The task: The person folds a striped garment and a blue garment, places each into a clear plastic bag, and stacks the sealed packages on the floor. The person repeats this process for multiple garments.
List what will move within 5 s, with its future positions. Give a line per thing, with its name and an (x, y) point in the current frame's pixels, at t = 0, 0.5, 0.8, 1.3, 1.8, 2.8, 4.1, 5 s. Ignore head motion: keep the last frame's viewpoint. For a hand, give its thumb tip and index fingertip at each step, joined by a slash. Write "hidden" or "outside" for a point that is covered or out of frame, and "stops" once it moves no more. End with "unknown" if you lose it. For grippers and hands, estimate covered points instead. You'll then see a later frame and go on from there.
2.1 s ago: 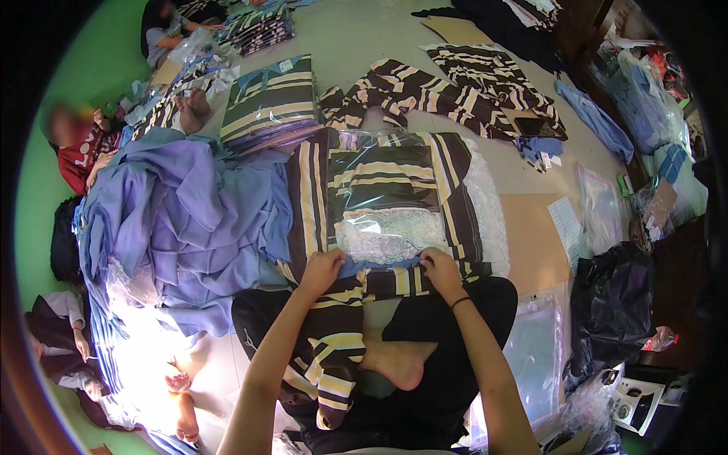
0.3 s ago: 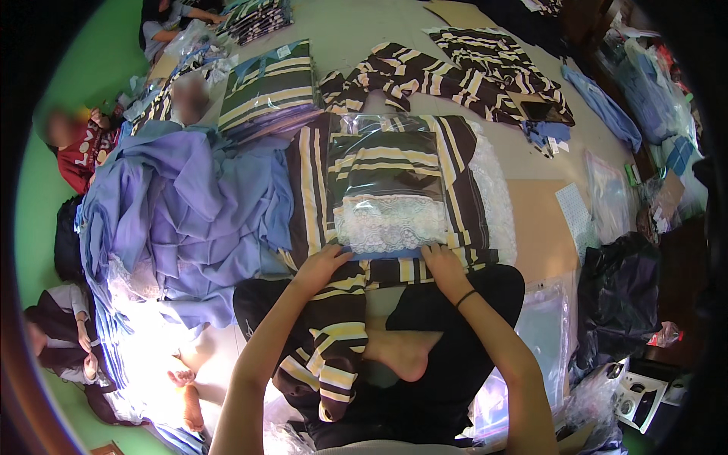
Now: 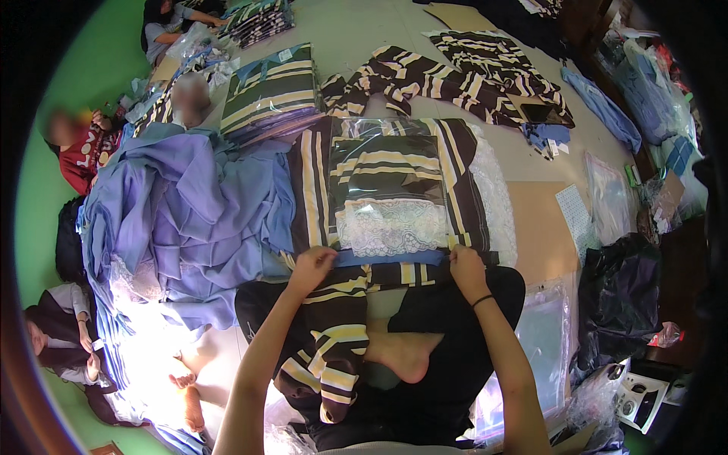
folded striped shirt in clear plastic bag: (388, 196) (388, 197) (390, 194) (367, 178) (377, 111) (389, 186) stops
left hand: (329, 257)/(334, 248) (324, 255)/(327, 252) (330, 249)/(331, 249) (136, 99)/(160, 80) (259, 119)/(268, 117) (342, 249)/(343, 254) (327, 254)/(331, 242) (334, 228)/(330, 233)
right hand: (453, 256)/(454, 255) (447, 253)/(447, 253) (448, 240)/(446, 241) (622, 96)/(605, 87) (512, 98)/(501, 98) (348, 262)/(347, 259) (523, 235)/(519, 224) (457, 222)/(461, 226)

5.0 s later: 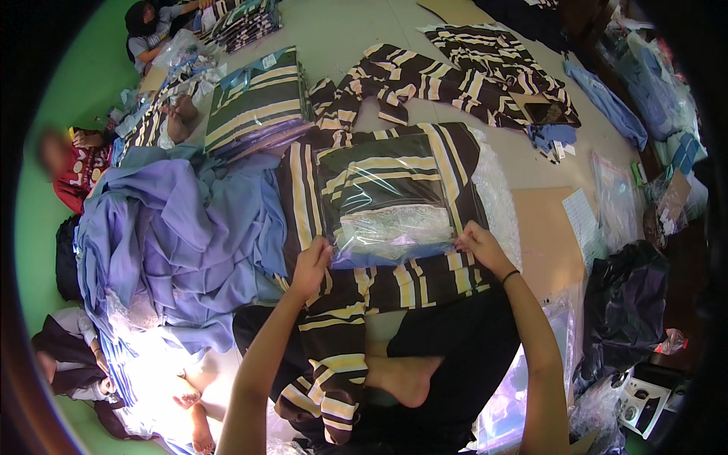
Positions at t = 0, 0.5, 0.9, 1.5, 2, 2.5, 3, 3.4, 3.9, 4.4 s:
folded striped shirt in clear plastic bag: (384, 201) (382, 199) (382, 199) (382, 200) (360, 205) (381, 241) (382, 241) (381, 239) (384, 240) (381, 233)
left hand: (329, 248)/(325, 252) (326, 245)/(326, 248) (327, 242)/(322, 231) (364, 272)/(345, 232) (280, 219)/(240, 190) (364, 236)/(353, 212) (367, 239)/(357, 215) (360, 221)/(349, 197) (353, 212)/(337, 188) (351, 256)/(320, 239)
right hand: (459, 236)/(463, 239) (454, 223)/(460, 226) (428, 224)/(435, 217) (421, 257)/(445, 212) (452, 185)/(465, 170) (381, 239)/(386, 213) unknown

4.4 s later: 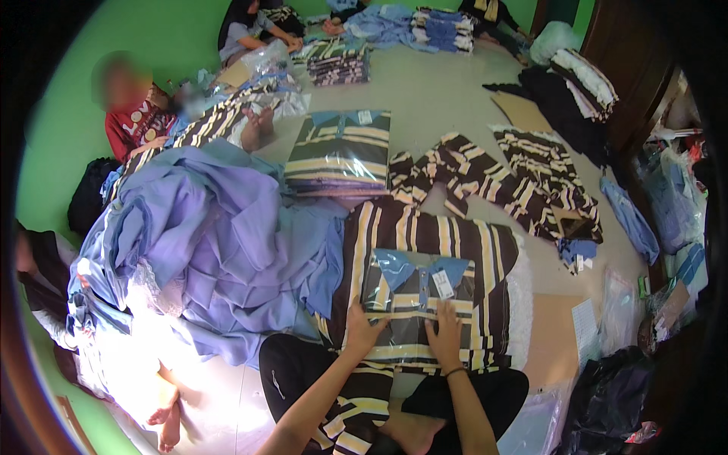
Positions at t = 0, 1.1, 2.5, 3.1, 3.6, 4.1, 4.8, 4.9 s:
folded striped shirt in clear plastic bag: (415, 305) (435, 92) (341, 140) stops
left hand: (387, 318)/(362, 294) (305, 359)/(295, 343) outside unknown
right hand: (427, 322)/(438, 302) (411, 142)/(438, 105) (385, 401)/(385, 381) (494, 339)/(492, 331) (516, 354)/(517, 353) (516, 350)/(517, 343) (520, 355)/(523, 352) (518, 359)/(520, 356)

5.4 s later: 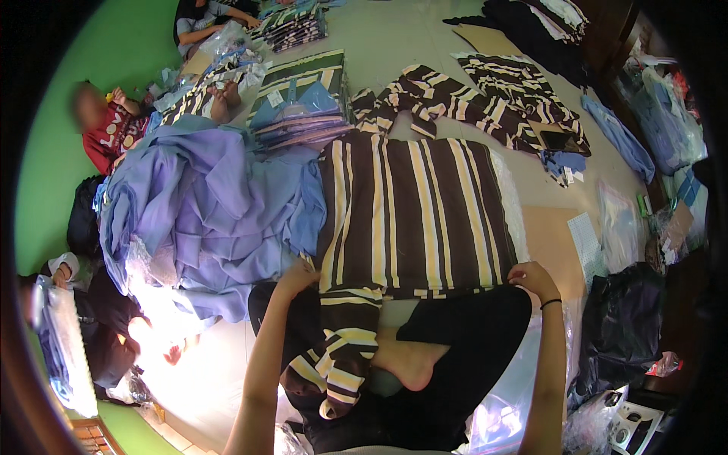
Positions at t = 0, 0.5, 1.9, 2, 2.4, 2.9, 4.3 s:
left hand: (318, 272)/(307, 264) (301, 250)/(293, 246) (309, 215)/(307, 218) (311, 216)/(307, 219) (311, 226)/(300, 226) (322, 168)/(320, 161) (372, 184)/(365, 149)
right hand: (511, 280)/(515, 275) (520, 277)/(527, 265) (317, 163)/(321, 160) (310, 172)/(314, 164) (303, 171)/(310, 167) (480, 152)/(480, 144) (484, 137)/(487, 119)

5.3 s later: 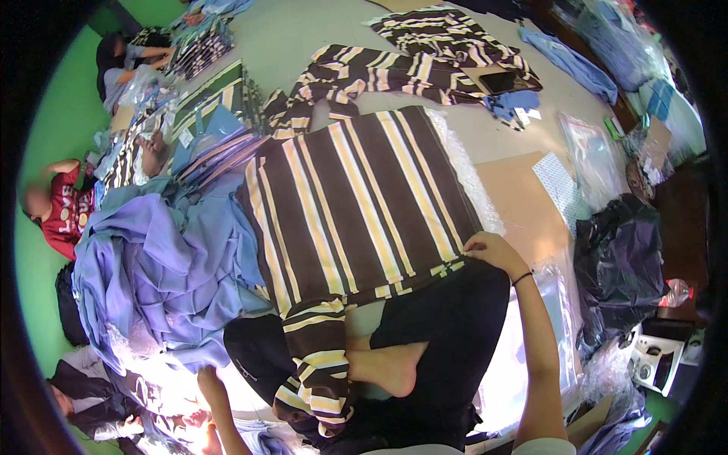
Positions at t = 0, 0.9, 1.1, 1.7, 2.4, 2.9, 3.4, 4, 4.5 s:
brown striped long-sleeved shirt: (355, 207) (368, 200) (368, 200) (362, 197) (357, 198) (347, 210) (347, 210) (348, 209) (353, 211)
brown cardboard sheet: (521, 207) (521, 207) (521, 207) (522, 208) (564, 189) (468, 207) (314, 211) (316, 222) (315, 224)
left hand: (213, 369)/(214, 371) (372, 290)/(369, 251) (419, 274)/(423, 251) (465, 252)/(463, 245) (476, 254)/(473, 249) (455, 226)/(453, 181) (254, 257)/(238, 243) (242, 202)/(242, 208) (252, 196)/(250, 194)
right hand: (471, 255)/(469, 247) (531, 234)/(531, 229) (587, 289)/(588, 281) (498, 277)/(499, 249) (591, 237)/(586, 232) (472, 287)/(479, 262) (340, 264)/(318, 252) (284, 254)/(270, 222) (284, 259)/(270, 225)

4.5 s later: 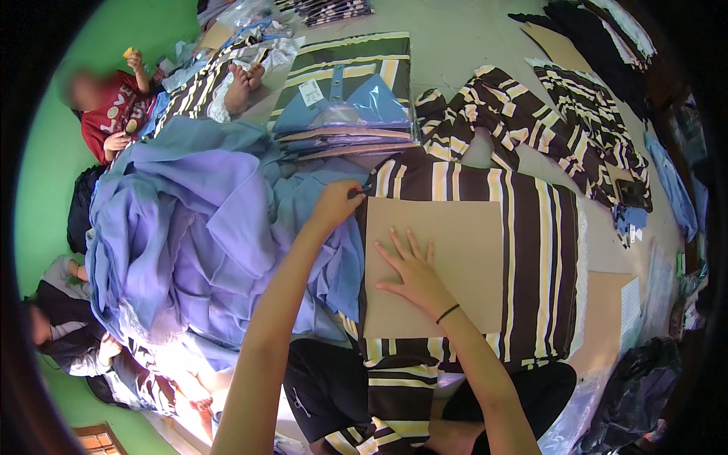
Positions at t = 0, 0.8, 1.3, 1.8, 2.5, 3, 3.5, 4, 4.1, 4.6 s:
brown striped long-sleeved shirt: (466, 264) (463, 266) (463, 267) (465, 263) (465, 263) (472, 271) (462, 250) (463, 243) (459, 243) (459, 250)
brown cardboard sheet: (433, 268) (433, 266) (433, 264) (431, 263) (434, 264) (435, 253) (446, 242) stops
left hand: (364, 199)/(360, 194) (396, 174)/(393, 175) (382, 160)/(374, 153) (353, 247)/(340, 242) (390, 305)/(398, 259) (391, 297)/(406, 249) (375, 261)/(383, 245) (366, 277)/(370, 249) (362, 275)/(366, 247) (363, 277)/(366, 259)

